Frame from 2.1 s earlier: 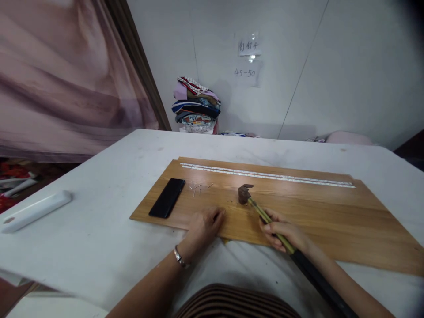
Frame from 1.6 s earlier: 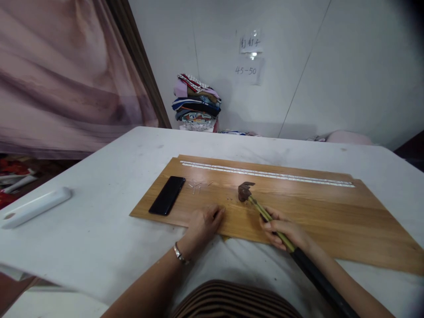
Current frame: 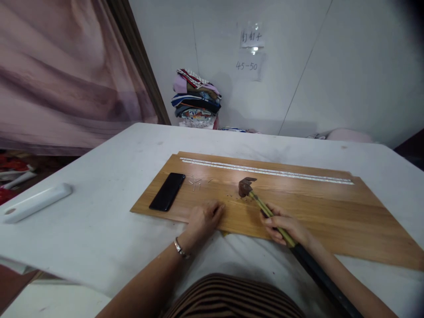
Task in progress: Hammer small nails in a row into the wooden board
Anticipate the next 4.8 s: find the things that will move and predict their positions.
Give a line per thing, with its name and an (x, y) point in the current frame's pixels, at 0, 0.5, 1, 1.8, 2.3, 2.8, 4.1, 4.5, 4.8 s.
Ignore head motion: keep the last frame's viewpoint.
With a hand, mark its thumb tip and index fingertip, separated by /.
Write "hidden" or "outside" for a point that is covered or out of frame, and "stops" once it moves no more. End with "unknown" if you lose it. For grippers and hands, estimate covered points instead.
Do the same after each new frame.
claw hammer with yellow and black handle: (287, 238) (286, 237) (285, 237) (285, 237) (286, 237) (286, 237) (278, 209) (205, 201) (199, 231)
left hand: (221, 207)/(217, 215) (222, 206)/(218, 215) (221, 206)/(217, 215) (222, 207)/(217, 215) (222, 207)/(217, 215) (222, 207)/(218, 215) (279, 156)/(279, 165) (243, 153)/(241, 164) (240, 193)/(236, 201)
right hand: (265, 222)/(264, 218) (265, 222)/(264, 218) (264, 222)/(264, 219) (263, 222)/(263, 219) (264, 223)/(264, 219) (264, 222)/(264, 219) (279, 202)/(277, 175) (272, 195)/(268, 186) (273, 194)/(270, 189)

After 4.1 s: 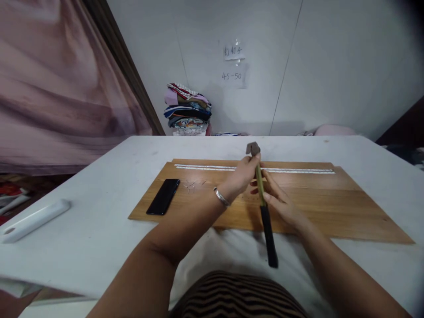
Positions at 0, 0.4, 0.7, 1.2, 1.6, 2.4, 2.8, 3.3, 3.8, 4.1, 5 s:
claw hammer with yellow and black handle: (262, 201) (194, 198) (192, 227) (197, 222) (199, 222) (199, 227) stops
left hand: (259, 153)/(261, 162) (225, 153)/(225, 163) (228, 190)/(226, 198) (229, 191)/(229, 198) (228, 188)/(227, 198) (228, 192)/(228, 201) stops
right hand: (261, 194)/(260, 171) (260, 190)/(257, 183) (261, 189)/(260, 185) stops

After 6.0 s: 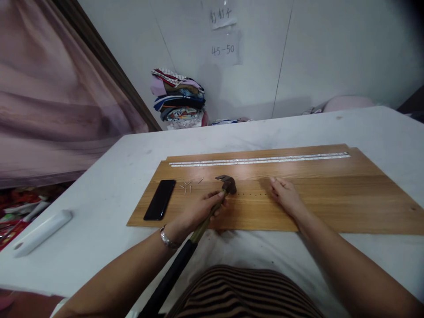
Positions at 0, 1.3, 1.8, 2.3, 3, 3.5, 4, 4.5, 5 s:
right hand: (270, 178)/(275, 191) (266, 181)/(267, 184) stops

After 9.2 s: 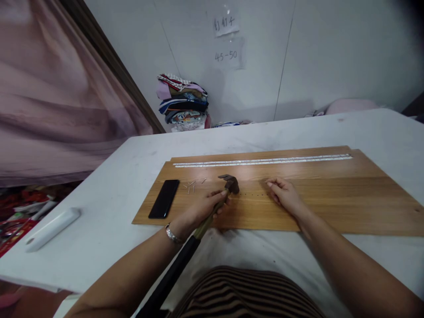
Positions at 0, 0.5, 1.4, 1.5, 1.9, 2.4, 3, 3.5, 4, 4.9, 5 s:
claw hammer with yellow and black handle: (199, 232) (200, 232) (199, 231) (199, 232) (197, 220) (243, 161) (289, 206) (289, 214) (281, 217) stops
left hand: (228, 192)/(229, 198) (229, 193)/(230, 201) (226, 190)/(229, 199) (227, 192)/(229, 201) (224, 179)/(226, 184) (230, 123)/(231, 129) (261, 168)/(260, 175) (235, 216)/(236, 221) (224, 212)/(223, 216) stops
right hand: (268, 184)/(267, 185) (267, 184)/(267, 185) (267, 183)/(267, 185) (267, 183)/(267, 185) (267, 183)/(268, 185) (271, 183)/(263, 177) (272, 188)/(259, 186) (264, 201)/(253, 198) (259, 206)/(251, 202) stops

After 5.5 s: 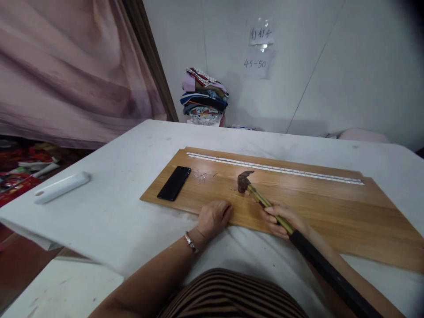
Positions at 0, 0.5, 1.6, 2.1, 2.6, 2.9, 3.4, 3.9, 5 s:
left hand: (230, 208)/(229, 210) (230, 208)/(229, 211) (231, 209)/(229, 213) (231, 210)/(227, 215) (231, 209)/(225, 218) stops

